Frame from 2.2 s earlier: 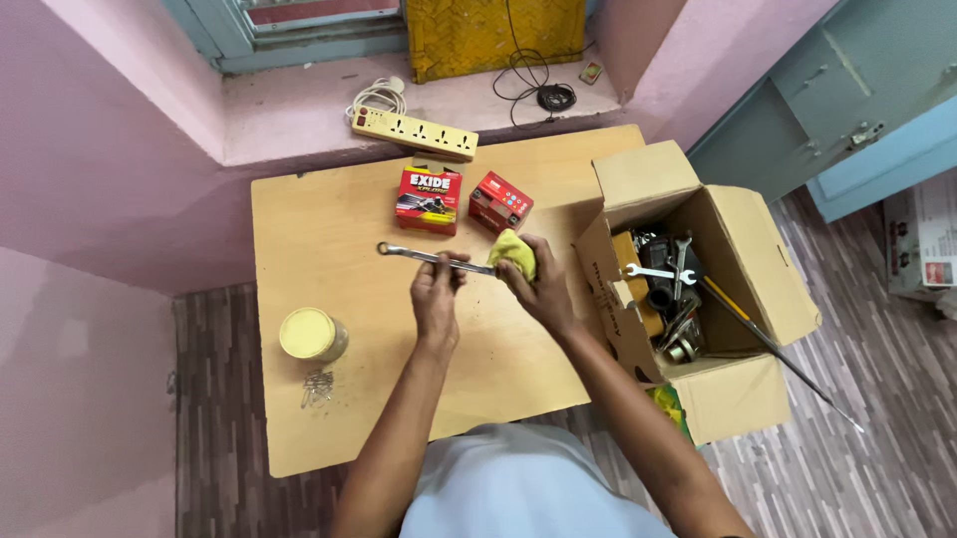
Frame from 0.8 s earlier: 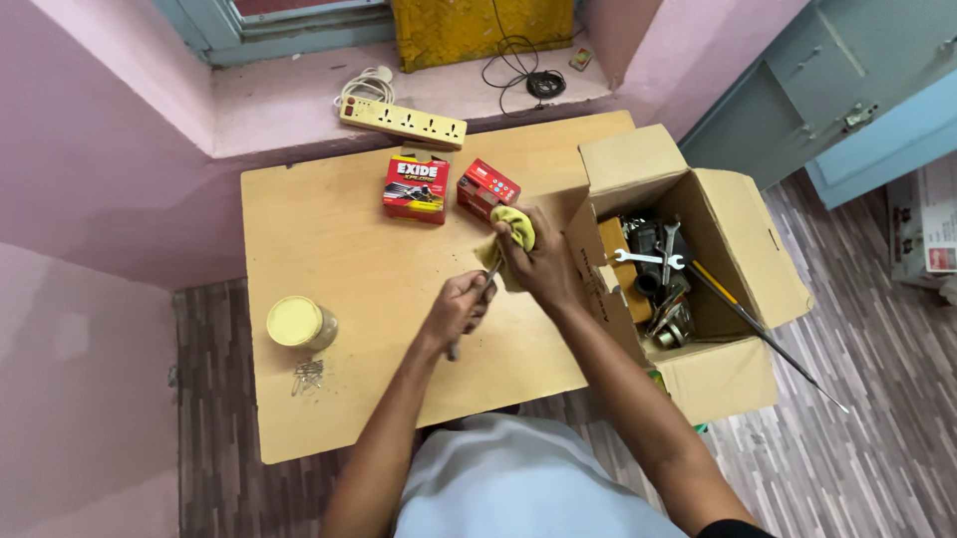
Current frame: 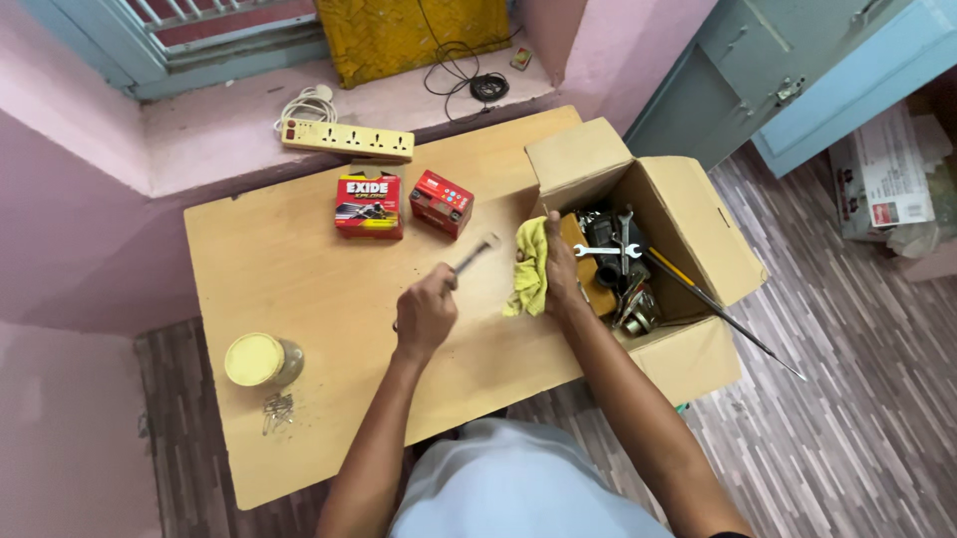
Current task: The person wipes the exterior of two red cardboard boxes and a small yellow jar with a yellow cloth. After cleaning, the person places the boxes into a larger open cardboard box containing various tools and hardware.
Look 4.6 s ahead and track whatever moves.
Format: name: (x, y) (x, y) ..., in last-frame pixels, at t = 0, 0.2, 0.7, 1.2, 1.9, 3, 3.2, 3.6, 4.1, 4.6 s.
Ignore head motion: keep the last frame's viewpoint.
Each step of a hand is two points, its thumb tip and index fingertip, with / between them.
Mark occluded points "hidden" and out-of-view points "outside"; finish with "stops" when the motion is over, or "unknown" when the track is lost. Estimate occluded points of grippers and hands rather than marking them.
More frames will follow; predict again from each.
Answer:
steel ring spanner: (450, 275) (468, 254) (524, 250) (539, 246) (465, 249) (403, 313) (391, 320) (393, 321) (418, 305) (476, 264)
yellow cloth: (529, 266) (545, 267) (553, 255) (543, 261) (478, 262) (388, 298) (373, 296) (367, 300) (385, 271) (390, 267)
left hand: (444, 282)/(452, 283) (464, 259)/(471, 271) (521, 239)/(534, 236) (528, 254)/(547, 245) (475, 262)/(480, 246) (379, 291)/(390, 274) (361, 288)/(361, 266) (347, 286)/(358, 270) (365, 261)/(372, 246) (351, 249)/(363, 248)
right hand: (555, 216)/(525, 240) (547, 236)/(542, 232) (525, 284)/(568, 240) (529, 272)/(564, 228) (498, 294)/(495, 271) (423, 338)/(421, 346) (412, 346)/(419, 329) (414, 340)/(407, 349) (445, 315)/(438, 335) (494, 285)/(490, 283)

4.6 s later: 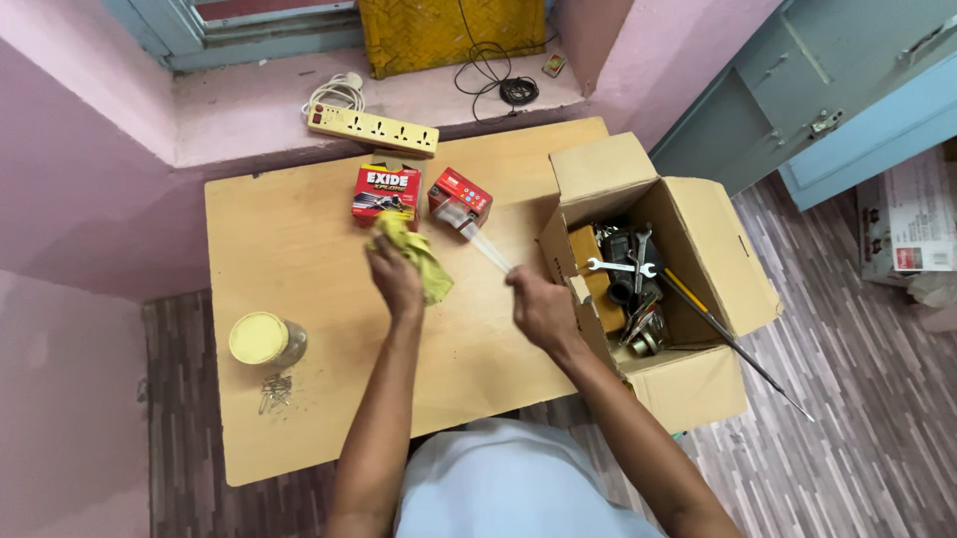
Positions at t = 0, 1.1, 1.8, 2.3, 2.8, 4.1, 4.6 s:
steel ring spanner: (498, 260) (527, 201) (629, 218) (631, 245) (603, 236) (582, 250) (582, 250)
yellow cloth: (411, 254) (483, 259) (473, 234) (502, 266) (502, 259) (438, 311) (407, 326)
shiny open-ended spanner: (621, 267) (621, 267) (621, 267) (621, 267) (624, 241) (593, 276) (593, 276)
left hand: (376, 231)/(386, 232) (465, 238)/(466, 232) (442, 200)/(448, 197) (494, 242)/(470, 244) (505, 244)/(491, 242) (426, 315)/(412, 271) (399, 296)/(408, 283)
right hand: (514, 282)/(510, 280) (536, 245)/(528, 231) (619, 255)/(617, 242) (614, 270)/(623, 258) (601, 242)/(613, 218) (466, 269)/(468, 277) (431, 298)/(429, 302)

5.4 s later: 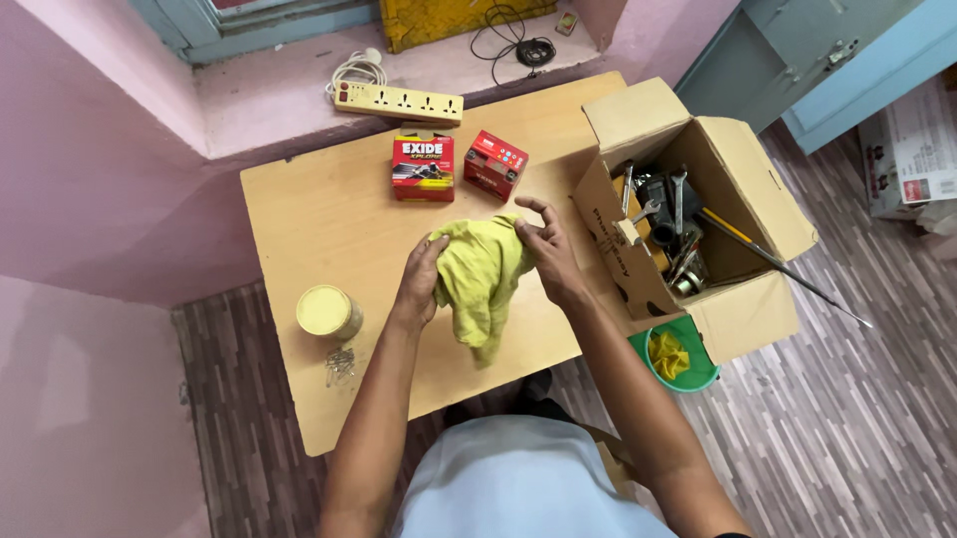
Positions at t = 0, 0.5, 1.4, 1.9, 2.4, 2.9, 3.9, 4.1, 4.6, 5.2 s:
yellow cloth: (480, 275) (470, 274) (479, 261) (489, 247) (511, 215) (526, 168) (529, 146) (531, 150) (550, 174) (499, 209)
red Exide battery: (495, 164) (495, 164) (495, 164) (495, 164) (495, 164) (495, 164) (499, 166) (502, 166) (507, 213) (467, 268)
left hand: (446, 233)/(460, 229) (447, 228)/(474, 236) (462, 262)/(476, 256) (459, 235)/(460, 226) (509, 213)/(502, 204) (509, 175)/(507, 162) (535, 167)/(474, 128) (535, 161)/(477, 123) (532, 202)/(476, 170) (426, 256)/(456, 223)
right hand: (519, 222)/(517, 203) (494, 285)/(492, 232) (504, 242)/(493, 237) (524, 225)/(512, 223) (533, 192)/(534, 185) (529, 178)/(537, 141) (528, 129)/(533, 130) (530, 135)/(536, 138) (558, 149)/(544, 148) (497, 213)/(493, 188)

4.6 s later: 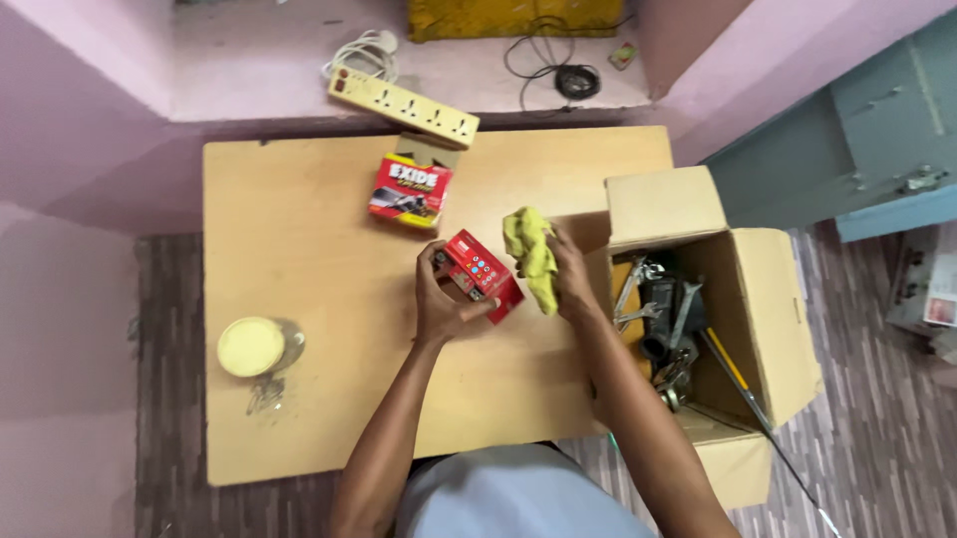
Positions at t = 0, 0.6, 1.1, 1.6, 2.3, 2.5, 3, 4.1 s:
yellow cloth: (531, 257) (438, 319) (390, 362) (351, 366) (388, 372) (394, 410) (437, 356) (416, 401)
red Exide battery: (478, 276) (408, 341) (375, 382) (359, 386) (392, 408) (410, 415) (445, 411) (433, 340)
left hand: (494, 297)/(443, 242) (347, 343)/(396, 306) (308, 385)/(363, 329) (298, 384)/(353, 347) (336, 414)/(377, 339) (374, 434)/(390, 326) (423, 452)/(402, 326) (376, 362)/(415, 292)
right hand: (547, 235)/(535, 224) (434, 325)/(438, 293) (392, 380)/(390, 347) (366, 395)/(354, 362) (395, 378)/(384, 353) (417, 411)/(399, 386) (449, 353)/(425, 341) (434, 402)/(418, 372)

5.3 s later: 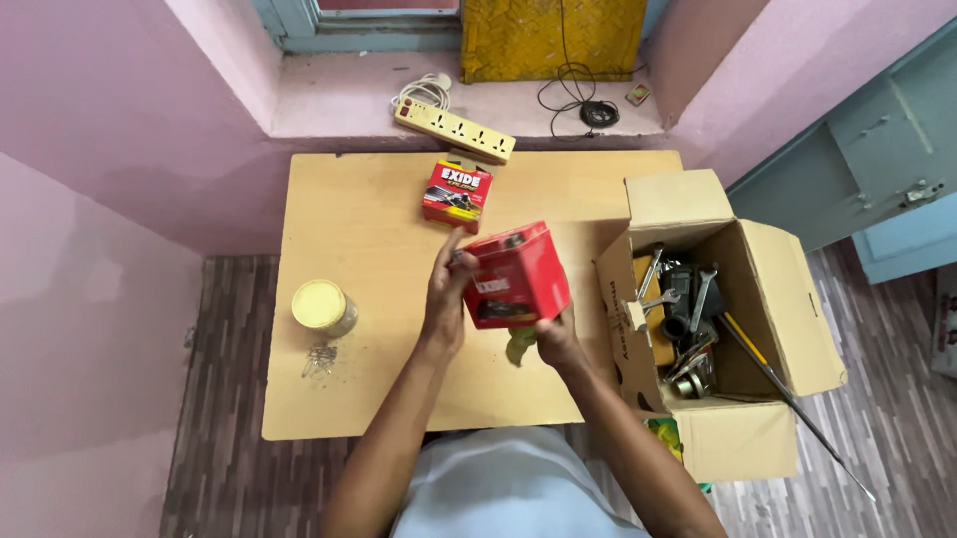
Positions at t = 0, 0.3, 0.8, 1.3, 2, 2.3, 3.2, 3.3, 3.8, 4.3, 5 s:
yellow cloth: (520, 342) (522, 346) (500, 357) (518, 275) (498, 269) (452, 284) (418, 322) (433, 302) (505, 272) (466, 278) (518, 257)
red Exide battery: (513, 276) (498, 287) (503, 286) (481, 288) (469, 275) (487, 279) (413, 292) (399, 297) (444, 293) (458, 304) (475, 280)
left hand: (457, 255)/(467, 233) (453, 267)/(484, 257) (477, 281)/(496, 261) (482, 294)/(472, 265) (498, 300)/(453, 271) (461, 293)/(446, 268) (394, 275)/(406, 270) (394, 279)/(404, 272) (447, 321)/(419, 280) (470, 311)/(445, 285) (462, 277)/(472, 268)
right hand: (542, 321)/(528, 263) (536, 320)/(530, 270) (575, 275)/(517, 263) (530, 294)/(529, 258) (487, 296)/(469, 264) (442, 316)/(416, 283) (419, 348)/(404, 311) (435, 328)/(433, 293) (505, 267)/(493, 262) (464, 292)/(453, 256) (523, 285)/(536, 241)

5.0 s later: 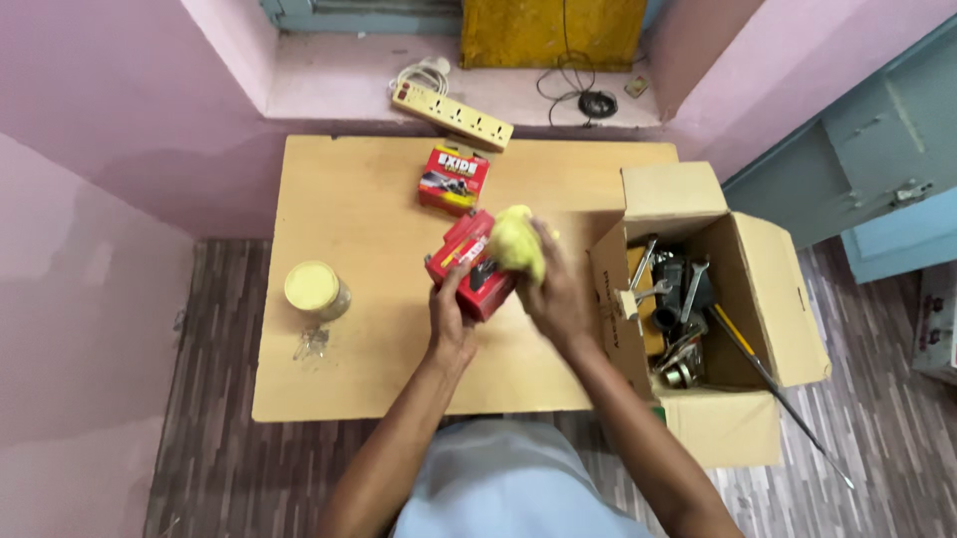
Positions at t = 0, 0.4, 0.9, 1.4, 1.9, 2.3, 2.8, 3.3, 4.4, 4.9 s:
yellow cloth: (516, 244) (511, 264) (503, 236) (492, 263) (497, 248) (488, 238) (519, 247) (462, 331) (410, 280) (422, 261)
red Exide battery: (473, 266) (479, 250) (477, 244) (472, 245) (472, 237) (461, 234) (468, 248) (457, 273) (472, 283) (506, 289)
left hand: (460, 263)/(469, 254) (461, 252)/(490, 239) (457, 252)/(481, 235) (461, 252)/(481, 236) (454, 249)/(485, 233) (444, 240)/(473, 229) (461, 260)/(447, 224) (423, 268)/(419, 211) (391, 248)/(421, 225) (437, 245)/(444, 234)
right hand: (520, 272)/(535, 228) (507, 296)/(492, 265) (514, 270)/(514, 229) (494, 308)/(475, 273) (505, 287)/(492, 256) (492, 278)/(479, 248) (543, 210)/(503, 221) (504, 268)/(475, 253) (504, 298)/(485, 269) (523, 302)/(527, 274)

